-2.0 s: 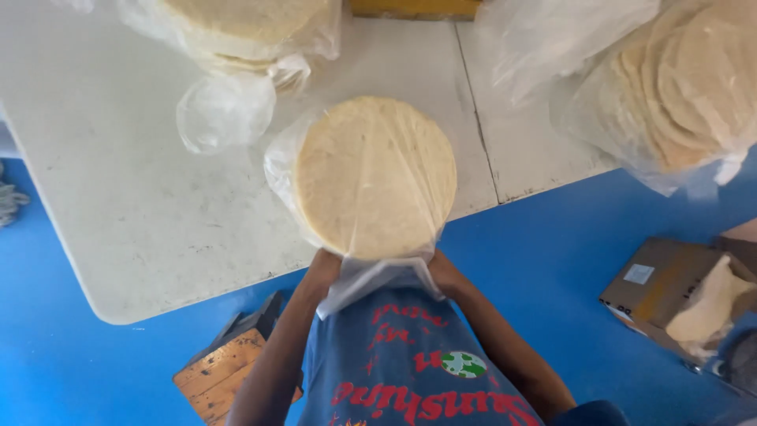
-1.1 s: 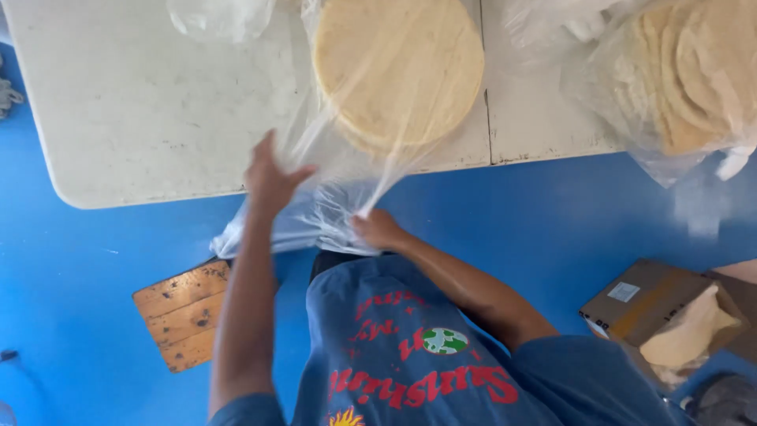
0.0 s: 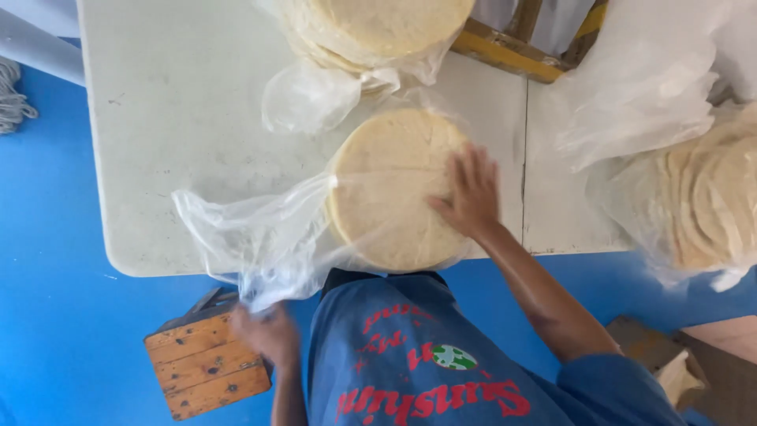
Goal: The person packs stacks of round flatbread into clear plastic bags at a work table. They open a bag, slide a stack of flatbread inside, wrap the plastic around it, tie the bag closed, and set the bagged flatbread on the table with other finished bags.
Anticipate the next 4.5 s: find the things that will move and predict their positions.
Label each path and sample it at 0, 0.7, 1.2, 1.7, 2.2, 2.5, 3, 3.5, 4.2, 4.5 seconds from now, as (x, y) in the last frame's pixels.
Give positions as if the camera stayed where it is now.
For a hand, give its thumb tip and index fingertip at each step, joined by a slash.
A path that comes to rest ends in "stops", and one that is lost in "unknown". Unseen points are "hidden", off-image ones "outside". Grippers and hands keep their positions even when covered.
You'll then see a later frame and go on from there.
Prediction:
flatbread stack in clear plastic bag: (400, 189) (393, 204) (393, 221) (394, 225) (384, 211) (384, 224) (402, 223) (380, 221) (407, 227) (424, 220)
left hand: (278, 301)/(255, 294) (331, 217)/(329, 216) (264, 174)/(266, 166) (315, 222)/(322, 206) (309, 210)/(313, 196) (320, 198)/(318, 188) (264, 164)/(279, 160) (306, 204)/(311, 195) (347, 228)/(352, 225) (352, 197)/(353, 190)
right hand: (426, 204)/(452, 156) (420, 132)/(416, 134) (447, 166)/(441, 166) (442, 163)/(432, 165) (430, 156)/(441, 149) (333, 172)/(343, 135) (306, 204)/(329, 195) (288, 258)/(282, 230) (446, 216)/(477, 181) (347, 187)/(350, 164)

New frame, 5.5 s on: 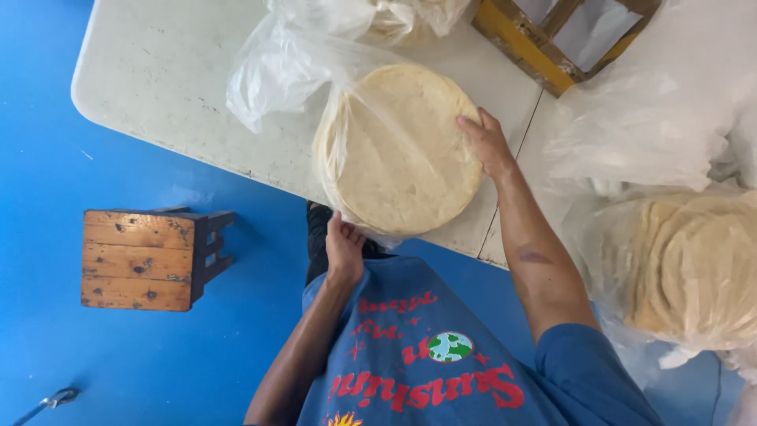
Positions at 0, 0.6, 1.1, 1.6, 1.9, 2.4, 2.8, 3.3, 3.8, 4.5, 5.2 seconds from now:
flatbread stack in clear plastic bag: (400, 150) (395, 148) (402, 144) (391, 143) (383, 141) (376, 125) (378, 129) (361, 112) (362, 94) (396, 112) (403, 120)
left hand: (338, 213)/(351, 214) (353, 126)/(319, 105) (349, 134)/(337, 131) (343, 62)/(348, 63) (283, 29)/(301, 32) (284, 100)/(288, 80) (332, 81)/(331, 95) outside (353, 81)/(324, 8) (314, 63)/(316, 63) (339, 97)/(342, 88)
right hand: (459, 115)/(456, 108) (427, 121)/(459, 85) (379, 179)/(419, 134) (344, 64)/(362, 62) (308, 80)/(324, 73) (344, 71)/(365, 27) (394, 66)/(408, 53) (266, 60)/(281, 64) (240, 9)/outside (362, 13)/(369, 7) (348, 96)/(360, 76)

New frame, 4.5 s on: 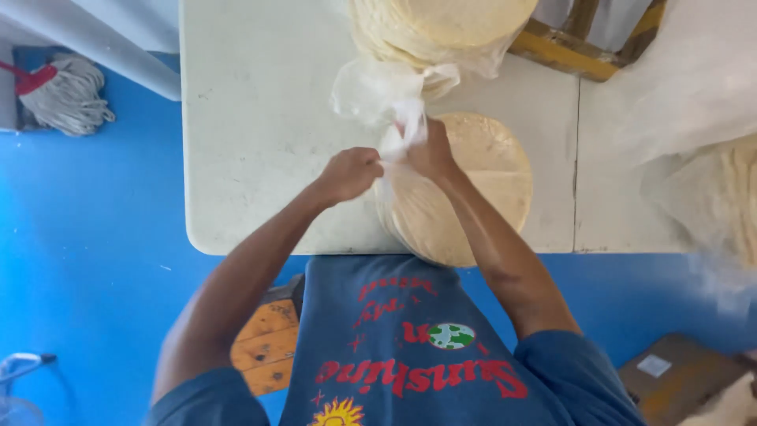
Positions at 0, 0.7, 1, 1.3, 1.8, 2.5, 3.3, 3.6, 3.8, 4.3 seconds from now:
flatbread stack in clear plastic bag: (457, 189) (465, 194) (461, 197) (447, 191) (428, 190) (463, 204) (402, 191) (288, 80) outside outside
left hand: (377, 176)/(378, 174) (402, 192)/(403, 184) (394, 184)/(398, 180) (379, 170)/(379, 163) (342, 152)/(349, 146) (339, 235)/(347, 241) (317, 200)/(351, 189) (234, 168)/(266, 152) (226, 123)/(260, 116) outside/(303, 8)
right hand: (402, 120)/(406, 113) (411, 191)/(416, 171) (390, 187)/(399, 177) (385, 164)/(389, 157) (357, 161)/(363, 158) (373, 174)/(379, 174) (356, 189)/(348, 198) (235, 160)/(215, 141) (247, 90)/(238, 88) (343, 190)/(344, 171)

